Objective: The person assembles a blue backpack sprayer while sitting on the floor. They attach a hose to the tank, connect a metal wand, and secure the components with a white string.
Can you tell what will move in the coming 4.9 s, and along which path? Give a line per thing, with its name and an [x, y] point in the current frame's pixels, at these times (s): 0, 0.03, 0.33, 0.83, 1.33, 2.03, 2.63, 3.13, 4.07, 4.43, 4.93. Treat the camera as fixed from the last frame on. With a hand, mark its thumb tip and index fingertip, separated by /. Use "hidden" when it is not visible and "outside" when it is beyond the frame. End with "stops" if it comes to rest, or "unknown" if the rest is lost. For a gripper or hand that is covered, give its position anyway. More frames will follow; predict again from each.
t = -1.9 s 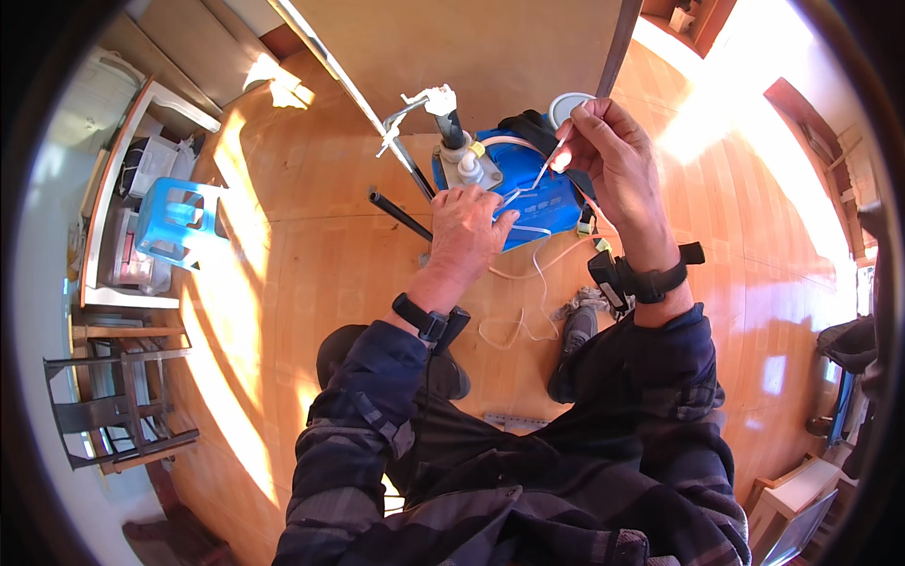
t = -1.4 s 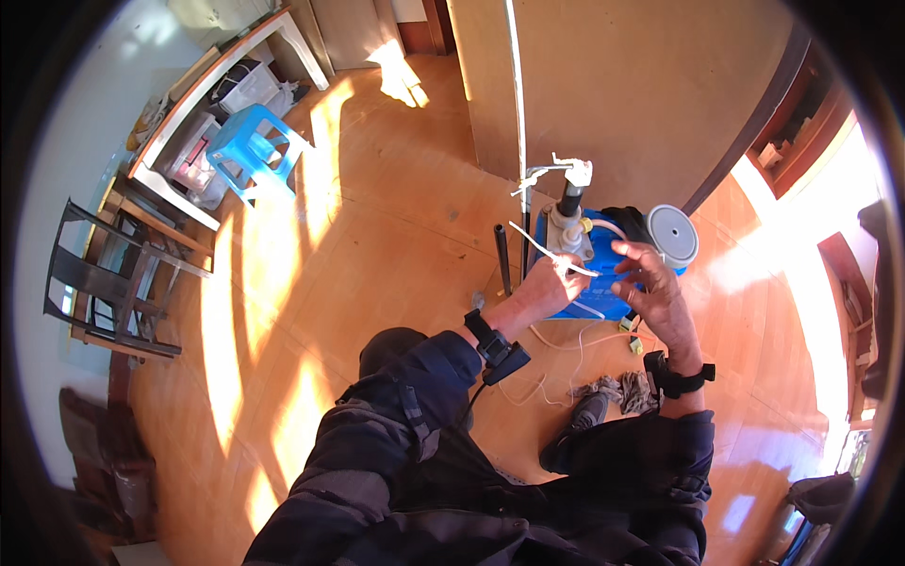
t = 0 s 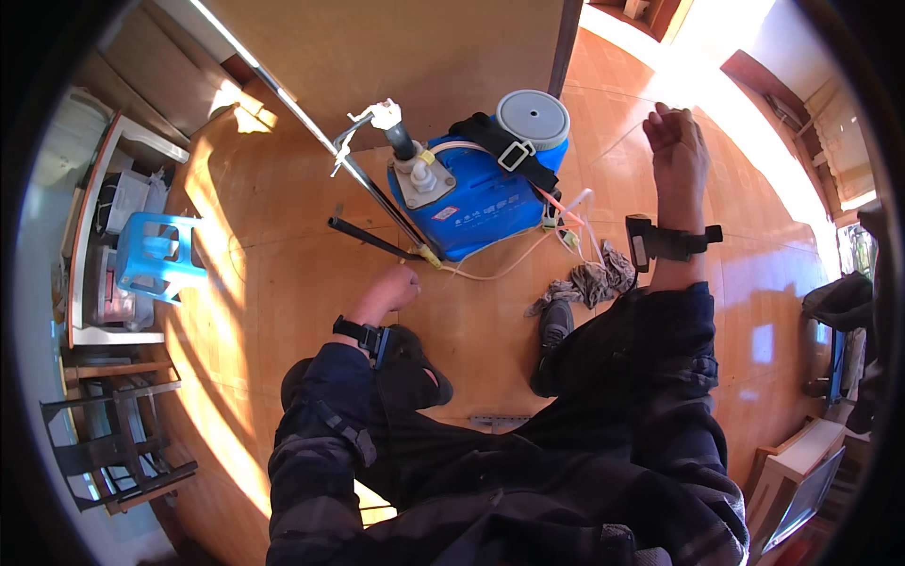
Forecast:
white string: [587, 233] [581, 236] [507, 239] [502, 212] [509, 221] [472, 209] [472, 219] [467, 232] [529, 177] [478, 192] [459, 195]
left hand: [420, 290]/[414, 288] [422, 291]/[416, 286] [456, 283]/[440, 270] [419, 200]/[414, 203] [418, 186]/[412, 172] [476, 242]/[461, 241] [481, 227]/[474, 229] [469, 252]/[456, 255] [423, 297]/[413, 294] [454, 232]/[450, 218] [477, 210]/[463, 195]
right hand: [686, 113]/[671, 111] [675, 107]/[660, 107] [609, 89]/[587, 101] [637, 88]/[622, 94] [593, 86]/[579, 96] [594, 76]/[569, 89] [472, 207]/[462, 178] [487, 239]/[498, 238] [674, 99]/[663, 100] [555, 113]/[540, 138] [514, 127]/[501, 153]

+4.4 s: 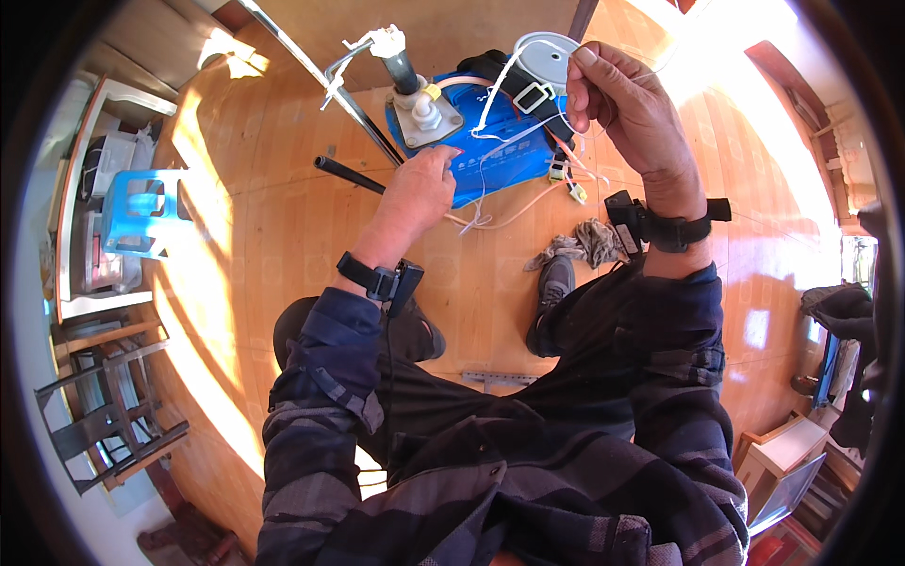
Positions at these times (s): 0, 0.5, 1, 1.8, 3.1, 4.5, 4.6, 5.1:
white string: [488, 132] [468, 133] [490, 135] [443, 160] [493, 94] [531, 132] [526, 128] [485, 131]
left hand: [456, 175]/[452, 161] [485, 153]/[469, 136] [469, 151]/[474, 161] [442, 140]/[454, 147] [419, 156]/[426, 166] [509, 167]/[496, 147] [508, 163]/[496, 151] [463, 121]/[495, 139]
right hand: [588, 52]/[568, 77] [545, 58]/[526, 85] [514, 139]/[503, 109] [470, 147]/[474, 142] [542, 66]/[532, 76] [597, 37]/[585, 48] [581, 38]/[571, 50] [513, 82]/[500, 92]

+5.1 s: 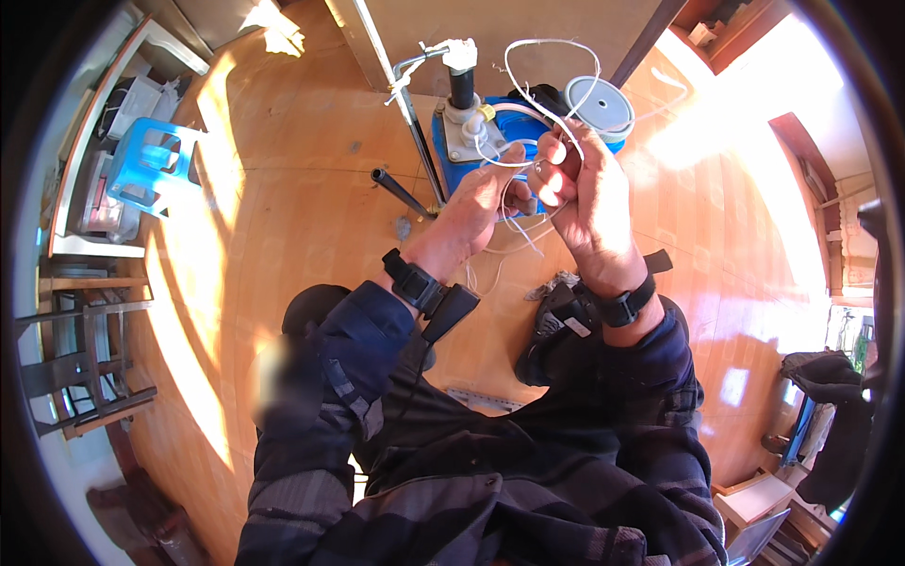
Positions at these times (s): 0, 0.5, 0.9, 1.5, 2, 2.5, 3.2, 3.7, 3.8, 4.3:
white string: [534, 163] [520, 170] [519, 147] [506, 201] [536, 173] [554, 199] [509, 226] [515, 197] [522, 196] [530, 195]
left hand: [514, 148]/[536, 170] [490, 141]/[510, 148] [500, 144]/[519, 139] [477, 127]/[516, 159] [519, 210]/[514, 209] [508, 194]/[514, 192] [473, 158]/[487, 157] [514, 183]/[519, 195] [515, 187]/[517, 200] [492, 219]/[479, 220]
right hand: [574, 124]/[561, 130] [570, 136]/[549, 139] [571, 143]/[551, 149] [511, 176]/[494, 200] [602, 126]/[571, 129] [611, 133]/[602, 141] [529, 251]/[528, 237] [525, 201]/[523, 210] [519, 202]/[516, 212] [578, 161]/[589, 177]

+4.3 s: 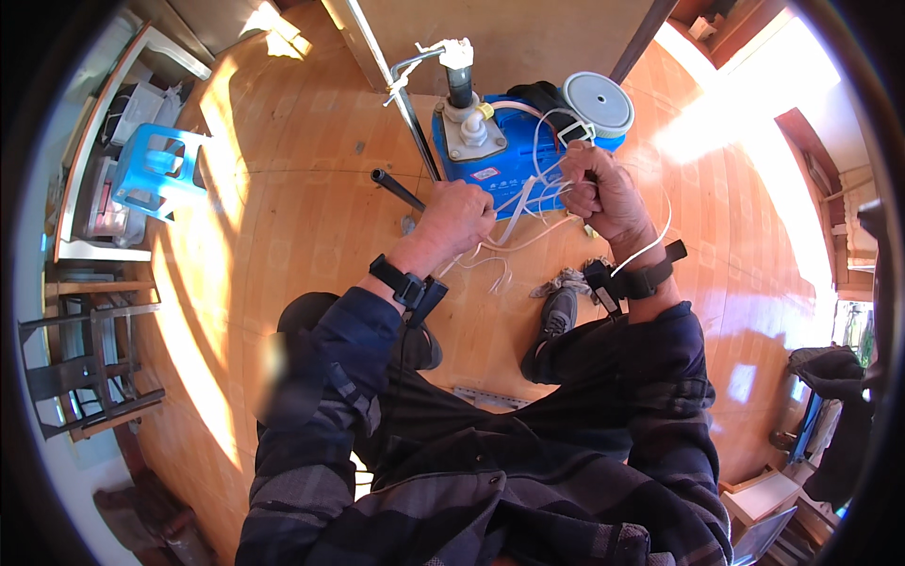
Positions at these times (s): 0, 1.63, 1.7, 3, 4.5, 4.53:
white string: [530, 191] [521, 200] [514, 193] [516, 187] [472, 232] [469, 230]
left hand: [494, 216]/[481, 217] [471, 257]/[462, 248] [480, 242]/[473, 233] [504, 202]/[497, 191] [380, 156]/[377, 145] [383, 145]/[380, 132]
right hand: [577, 155]/[588, 172] [560, 195]/[556, 206] [550, 194]/[543, 203] [537, 210]/[560, 227] [463, 117]/[462, 123] [459, 116]/[458, 121]

